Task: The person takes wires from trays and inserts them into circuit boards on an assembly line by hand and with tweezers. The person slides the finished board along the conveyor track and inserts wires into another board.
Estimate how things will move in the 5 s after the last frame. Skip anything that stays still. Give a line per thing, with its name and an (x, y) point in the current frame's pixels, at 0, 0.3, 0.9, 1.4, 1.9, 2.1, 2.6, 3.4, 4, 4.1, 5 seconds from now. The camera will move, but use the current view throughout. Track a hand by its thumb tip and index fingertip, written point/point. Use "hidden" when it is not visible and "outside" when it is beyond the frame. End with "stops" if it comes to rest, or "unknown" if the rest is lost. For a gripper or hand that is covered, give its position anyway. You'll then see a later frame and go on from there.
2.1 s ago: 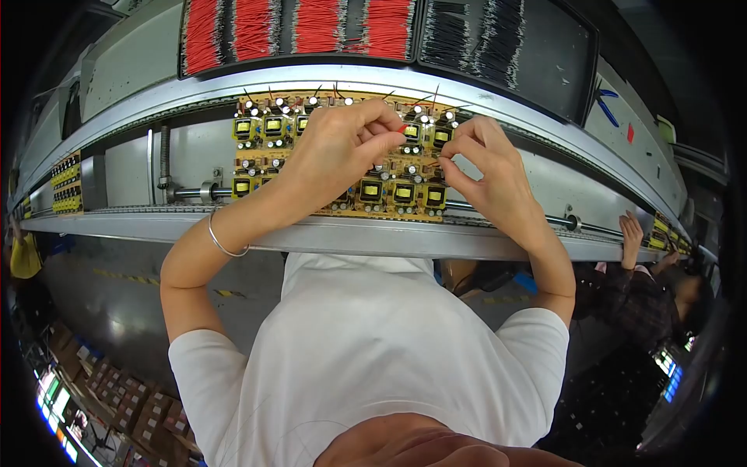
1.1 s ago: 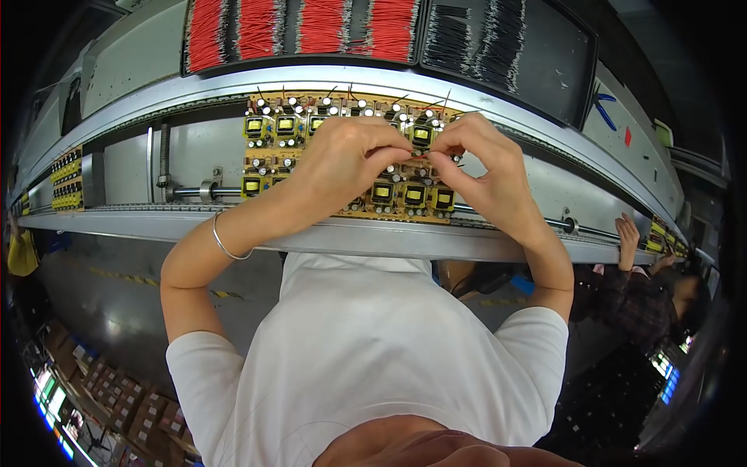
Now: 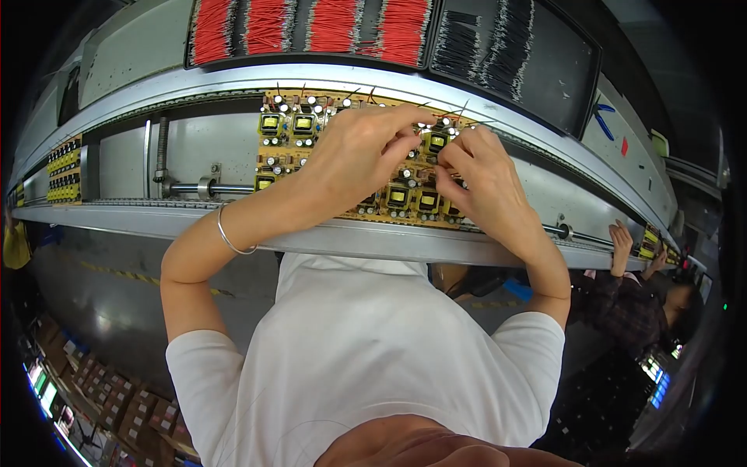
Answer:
short black wire: hidden hidden (438, 58) (430, 146) (413, 162) (415, 162) (420, 165) hidden hidden hidden hidden
short black wire: hidden hidden hidden hidden hidden hidden hidden hidden (426, 58) (430, 57) (459, 173)
left hand: (408, 142)/(425, 125) (398, 142)/(411, 129) (395, 156)/(396, 153) (391, 158)/(393, 157) (391, 166)/(405, 154) (390, 157)/(402, 147) (381, 148)/(393, 134) (371, 142)/(383, 130) (369, 144)/(379, 134) (369, 144)/(379, 134) (375, 148)/(385, 139)
right hand: (444, 173)/(443, 167) (444, 175)/(446, 169) (446, 57)/(445, 49) (443, 154)/(439, 142) (425, 169)/(424, 164) (427, 166)/(427, 161) (427, 164)/(431, 162) (437, 56)/(438, 50) (434, 57)/(437, 53) (436, 56)/(439, 51) (467, 180)/(468, 172)

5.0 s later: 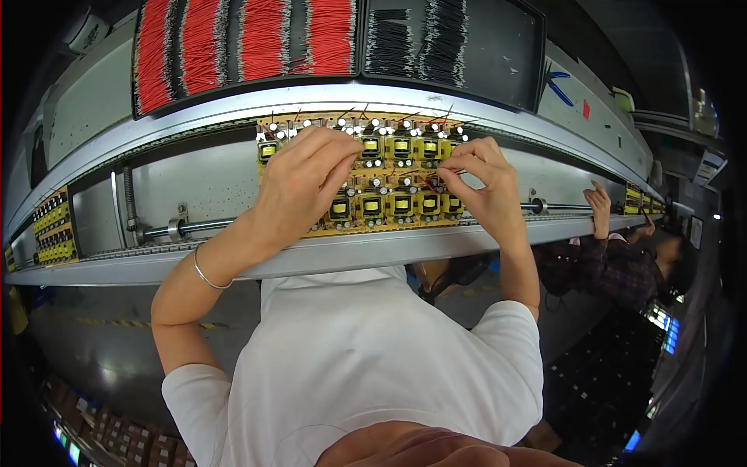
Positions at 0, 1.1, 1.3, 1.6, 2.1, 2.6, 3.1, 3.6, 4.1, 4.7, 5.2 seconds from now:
short red wire: hidden hidden hidden (383, 114) (400, 158) (409, 168) hidden hidden hidden hidden hidden
short black wire: hidden hidden hidden (425, 69) (438, 115) (435, 133) (417, 169) (420, 169) (422, 172) hidden hidden
short red wire: hidden hidden hidden hidden hidden hidden hidden hidden hidden (392, 112) (402, 160)
left hand: (350, 162)/(359, 151) (320, 51)/(328, 42) (319, 47)/(330, 37) (373, 134)/(387, 116) (387, 163)/(393, 162) (391, 172)/(399, 166) (376, 130)/(392, 121) (338, 52)/(342, 46) (338, 48)/(350, 39) (380, 122)/(395, 105) (388, 167)/(394, 163)
right hand: (443, 176)/(443, 168) (399, 62)/(398, 55) (401, 60)/(398, 53) (432, 87)/(419, 64) (449, 119)/(443, 108) (448, 141)/(448, 132) (428, 171)/(430, 166) (430, 168)/(434, 164) (429, 170)/(437, 168) (410, 63)/(410, 57) (412, 61)/(412, 56)

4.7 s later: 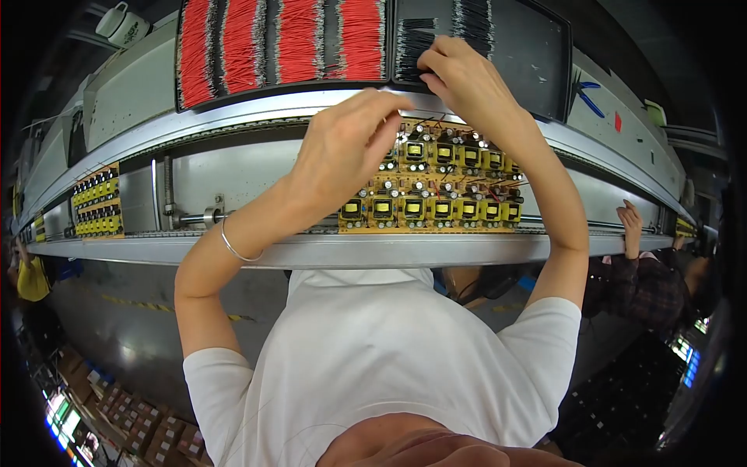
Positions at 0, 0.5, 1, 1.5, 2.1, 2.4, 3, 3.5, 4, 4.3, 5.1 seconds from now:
short red wire: (405, 114) (420, 162) (433, 173) hidden hidden hidden hidden hidden hidden hidden hidden
short black wire: hidden (424, 69) (442, 75) (445, 168) (444, 174) (442, 177) hidden hidden hidden hidden hidden
short red wire: hidden hidden hidden hidden hidden hidden (416, 150) (421, 163) (440, 178) (435, 189) (435, 189)
short black wire: hidden hidden hidden hidden hidden hidden hidden (430, 66) (451, 114) (448, 171) (443, 172)
left hand: (395, 123)/(407, 108) (407, 167)/(412, 164) (413, 177)/(425, 172) (378, 62)/(393, 49) (368, 46)/(369, 41) (393, 67)/(408, 53) (403, 157)/(410, 148) (408, 169)/(415, 163) (411, 186)/(425, 181) (383, 106)/(403, 93) (360, 50)/(358, 46)
right hand: (430, 70)/(430, 64) (431, 69)/(430, 64) (447, 88)/(437, 69) (457, 170)/(456, 159) (450, 175)/(454, 171) (452, 173)/(455, 168) (423, 66)/(423, 60) (436, 73)/(431, 62) (460, 118)/(450, 100) (460, 173)/(457, 166) (451, 171)/(452, 168)

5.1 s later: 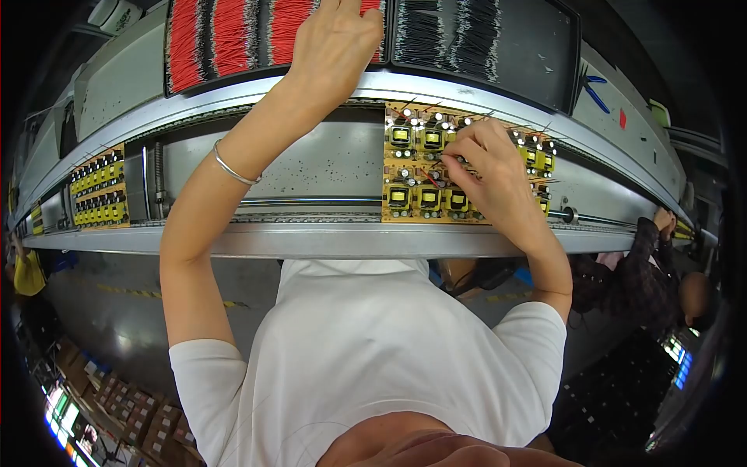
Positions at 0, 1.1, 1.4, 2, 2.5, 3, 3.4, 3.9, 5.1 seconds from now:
short red wire: hidden (416, 141) (420, 150) (426, 159) (433, 170) (434, 174) (432, 162) hidden hidden
short black wire: hidden hidden hidden (443, 53) (464, 111) (454, 156) (441, 159) (442, 161) (448, 142)
left hand: (356, 29)/(354, 25) (401, 147)/(409, 141) (404, 153)/(411, 149) (409, 162)/(422, 157) (409, 175)/(426, 173) (414, 178)/(434, 177) (409, 172)/(427, 163) (385, 169)/(393, 155) (368, 185)/(365, 170)
right hand: (450, 160)/(451, 156) (421, 48)/(422, 43) (423, 48)/(420, 41) (448, 67)/(438, 47) (472, 126)/(464, 96) (468, 151)/(470, 150) (450, 163)/(457, 162) (453, 161)/(461, 161) (458, 141)/(468, 145)

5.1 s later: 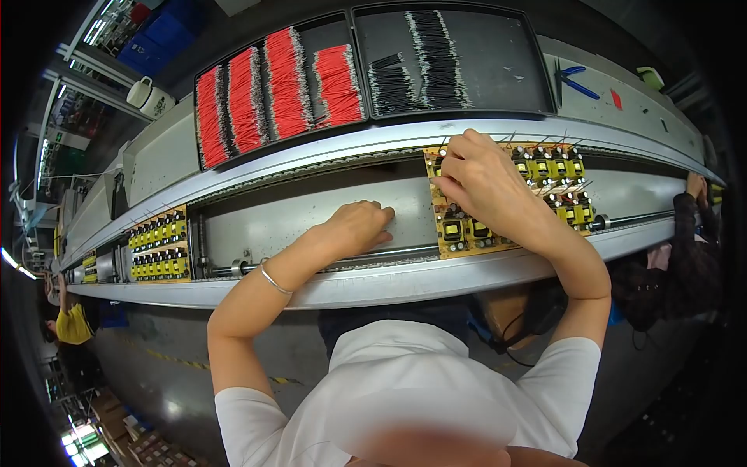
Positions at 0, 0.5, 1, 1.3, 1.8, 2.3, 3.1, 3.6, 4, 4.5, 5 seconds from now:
yellow circuit board panel: (516, 197) (516, 197) (516, 197) (516, 197) (516, 197) (549, 188) (620, 185) (666, 187) stops
left hand: (383, 236)/(379, 223) (382, 237)/(379, 223) (383, 236)/(376, 224) (383, 239)/(380, 224) (382, 238)/(379, 222) (380, 237)/(376, 221) (322, 213)/(310, 203) (124, 416)/(107, 414) (130, 244)/(124, 223) (380, 295)/(413, 290) (381, 288)/(407, 280)
right hand: (443, 178)/(454, 179) (451, 177)/(462, 179) (450, 176)/(462, 178) (462, 189)/(469, 186) (439, 216)/(444, 215) (473, 241)/(482, 243) (540, 175)/(551, 179) (374, 193)/(380, 188) (379, 231)/(384, 224) (356, 264)/(350, 251) (362, 279)/(343, 263)

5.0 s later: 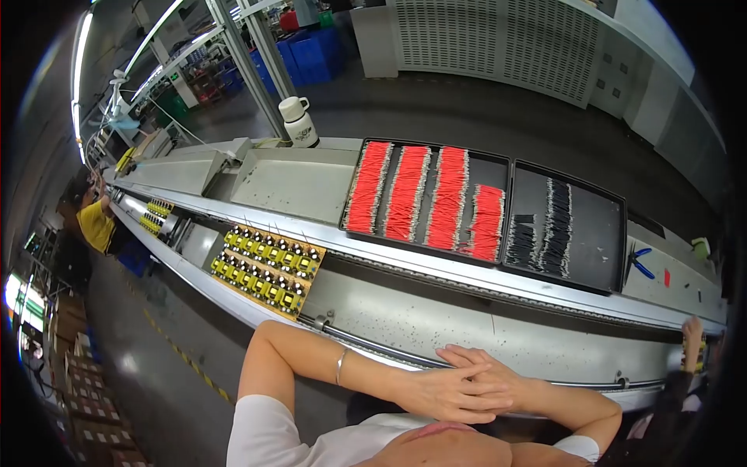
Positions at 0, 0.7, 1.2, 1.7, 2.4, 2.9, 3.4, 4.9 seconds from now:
yellow circuit board panel: (266, 269) (266, 269) (266, 269) (266, 269) (266, 269) (282, 271) (321, 288) (332, 288)
left hand: (464, 414)/(493, 413) (470, 411)/(492, 408) (474, 405)/(491, 402) (475, 399)/(488, 397) (377, 323)/(383, 300) (220, 241)/(224, 249) (250, 247)/(250, 255) (382, 313)/(383, 319)
right hand: (450, 402)/(439, 383) (455, 414)/(434, 390) (455, 409)/(433, 386) (453, 405)/(436, 376) (446, 409)/(426, 387) (525, 273)/(523, 264) (524, 258)/(524, 254) (386, 308)/(385, 309)

